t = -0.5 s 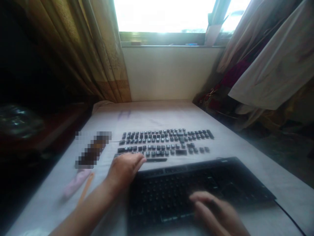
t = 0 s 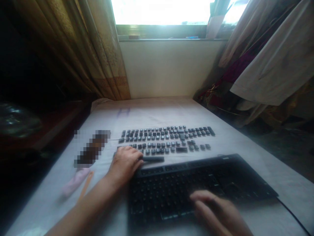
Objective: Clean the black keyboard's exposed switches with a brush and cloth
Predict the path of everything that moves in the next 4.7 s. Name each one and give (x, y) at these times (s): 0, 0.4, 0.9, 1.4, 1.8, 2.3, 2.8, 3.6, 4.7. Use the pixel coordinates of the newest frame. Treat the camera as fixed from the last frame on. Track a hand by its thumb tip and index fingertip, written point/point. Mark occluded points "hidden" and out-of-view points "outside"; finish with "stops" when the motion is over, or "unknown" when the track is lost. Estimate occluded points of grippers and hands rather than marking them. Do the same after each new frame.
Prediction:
wire keycap puller: hidden hidden (244, 190) (237, 196) (225, 201) (225, 208) (243, 200) (225, 227) (183, 152)
black keyboard: (197, 191) (197, 191) (197, 191) (197, 191) (197, 191) (197, 191) (197, 191) (197, 191) (185, 190)
small black keycap: hidden hidden hidden hidden hidden hidden (213, 205) (186, 211) (169, 157)
left hand: (141, 161)/(142, 159) (139, 163)/(140, 160) (144, 168)/(143, 160) (144, 220)/(144, 175) (145, 219)/(146, 176) (142, 219)/(145, 177) (143, 215)/(145, 176) (185, 212)/(181, 219) (155, 178)/(157, 177)

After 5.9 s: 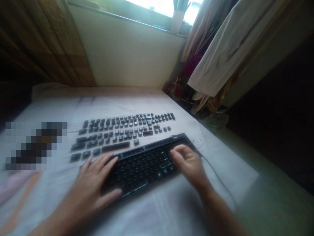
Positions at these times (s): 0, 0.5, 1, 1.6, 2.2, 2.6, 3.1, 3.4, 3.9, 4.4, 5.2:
wire keycap puller: (184, 154) (173, 165) (167, 172) (181, 165) (160, 170) (150, 166) (143, 164) (155, 139) (153, 134) (176, 135) (179, 157)
small black keycap: hidden hidden hidden (164, 174) (137, 176) (132, 173) (127, 170) (142, 142) stops
left hand: (117, 187)/(118, 159) (112, 190)/(114, 162) (113, 189)/(114, 163) (114, 188)/(115, 162) (130, 187)/(130, 173) (128, 178)/(131, 169) (126, 175)/(130, 165) (126, 174)/(126, 155) (125, 177)/(131, 168) (126, 202)/(139, 195) (132, 194)/(127, 164)
right hand: (172, 149)/(173, 156) (162, 163)/(161, 169) (159, 169)/(158, 175) (169, 162)/(166, 170) (147, 168)/(147, 176) (142, 159)/(139, 166) (132, 170)/(127, 169) (145, 147)/(143, 145) (148, 140)/(144, 138) (167, 133)/(164, 136) (168, 159)/(168, 162)

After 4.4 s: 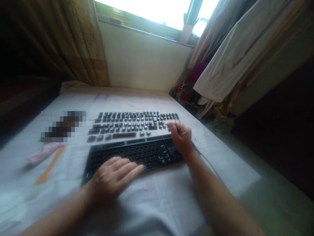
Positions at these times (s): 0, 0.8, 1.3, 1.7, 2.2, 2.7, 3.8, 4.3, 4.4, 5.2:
wire keycap puller: (177, 127) (178, 146) (173, 151) (170, 157) (174, 152) (186, 150) (171, 155) (160, 128) (160, 129) (158, 129)
small black keycap: hidden hidden hidden hidden hidden (173, 156) (161, 154) (156, 131) stops
left hand: (131, 173)/(142, 169) (135, 174)/(133, 148) (134, 175)/(132, 149) (135, 174)/(133, 148) (136, 174)/(134, 148) (137, 173)/(136, 149) (163, 153)/(156, 161) (151, 167)/(153, 158) (150, 170)/(153, 155) (144, 175)/(146, 145)
right hand: (170, 123)/(167, 128) (169, 146)/(169, 150) (166, 147)/(167, 154) (161, 152)/(163, 160) (166, 149)/(167, 159) (173, 147)/(174, 155) (163, 157)/(160, 154) (156, 132)/(156, 130) stops

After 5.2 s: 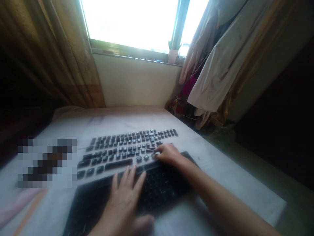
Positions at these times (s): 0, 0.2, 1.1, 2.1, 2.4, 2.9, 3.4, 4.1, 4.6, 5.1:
wire keycap puller: (157, 151) (161, 147) (194, 183) (198, 190) (194, 191) (178, 199) (165, 193) (166, 151) (182, 142) (204, 178)
small black keycap: hidden hidden hidden (181, 197) (177, 198) (157, 191) (152, 193) (160, 154) stops
left hand: (144, 218)/(144, 173) (143, 219)/(142, 172) (142, 219)/(141, 175) (143, 220)/(142, 175) (152, 217)/(149, 180) (155, 195)/(150, 210) (154, 191)/(150, 205) (149, 216)/(150, 175) (145, 215)/(144, 173) (141, 216)/(141, 174)
right hand: (154, 153)/(154, 151) (155, 148)/(157, 149) (181, 182)/(181, 188) (186, 183)/(179, 193) (181, 184)/(176, 193) (167, 187)/(162, 195) (155, 195)/(152, 187) (160, 154)/(160, 150) (173, 140)/(169, 149) (187, 177)/(188, 182)

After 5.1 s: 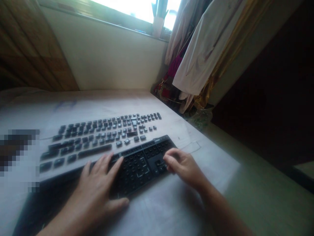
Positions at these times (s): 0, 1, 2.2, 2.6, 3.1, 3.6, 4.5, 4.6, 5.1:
wire keycap puller: (179, 155) (177, 164) (178, 171) (170, 171) (169, 169) (170, 168) (160, 177) (157, 179) (155, 171)
left hand: (121, 196)/(121, 159) (123, 196)/(121, 160) (124, 195)/(121, 159) (124, 196)/(121, 160) (124, 198)/(122, 160) (124, 197)/(123, 160) (133, 184)/(134, 168) (131, 181)/(134, 173) (128, 179)/(128, 178)
right hand: (163, 156)/(165, 160) (160, 161)/(160, 166) (163, 168)/(168, 176) (160, 172)/(163, 178) (160, 172)/(162, 177) (161, 172)/(162, 178) (143, 175)/(142, 183) (140, 175)/(140, 185) (140, 167)/(138, 178)

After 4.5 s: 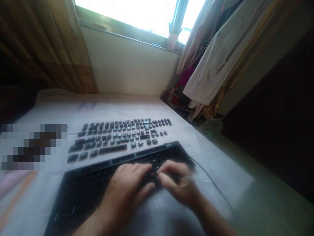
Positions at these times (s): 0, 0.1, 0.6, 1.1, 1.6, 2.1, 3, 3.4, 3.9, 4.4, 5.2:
wire keycap puller: (177, 177) (174, 178) (173, 171) (161, 169) (168, 135) (165, 135) (192, 159) (186, 162) (188, 164) (196, 159) (173, 165)
small black keycap: (155, 174) (153, 175) (151, 177) (150, 168) (162, 137) (160, 140) stops
small black keycap: hidden hidden hidden hidden hidden hidden hidden hidden hidden (178, 166) (160, 159)
left hand: (150, 182)/(151, 167) (148, 179)/(150, 172) (145, 177)/(144, 176) (146, 174)/(149, 169) (145, 181)/(145, 157) (135, 194)/(137, 156) (138, 192)/(134, 159) (137, 191)/(134, 158) (137, 191)/(135, 158) (142, 188)/(139, 159) (152, 171)/(150, 177)
right hand: (161, 173)/(160, 181) (159, 174)/(158, 182) (159, 166)/(158, 176) (152, 174)/(149, 171) (163, 140)/(162, 140) (159, 139)/(158, 136) (178, 155)/(178, 164) (175, 158)/(176, 169) (177, 156)/(178, 171) (186, 150)/(177, 166) (165, 160)/(158, 163)

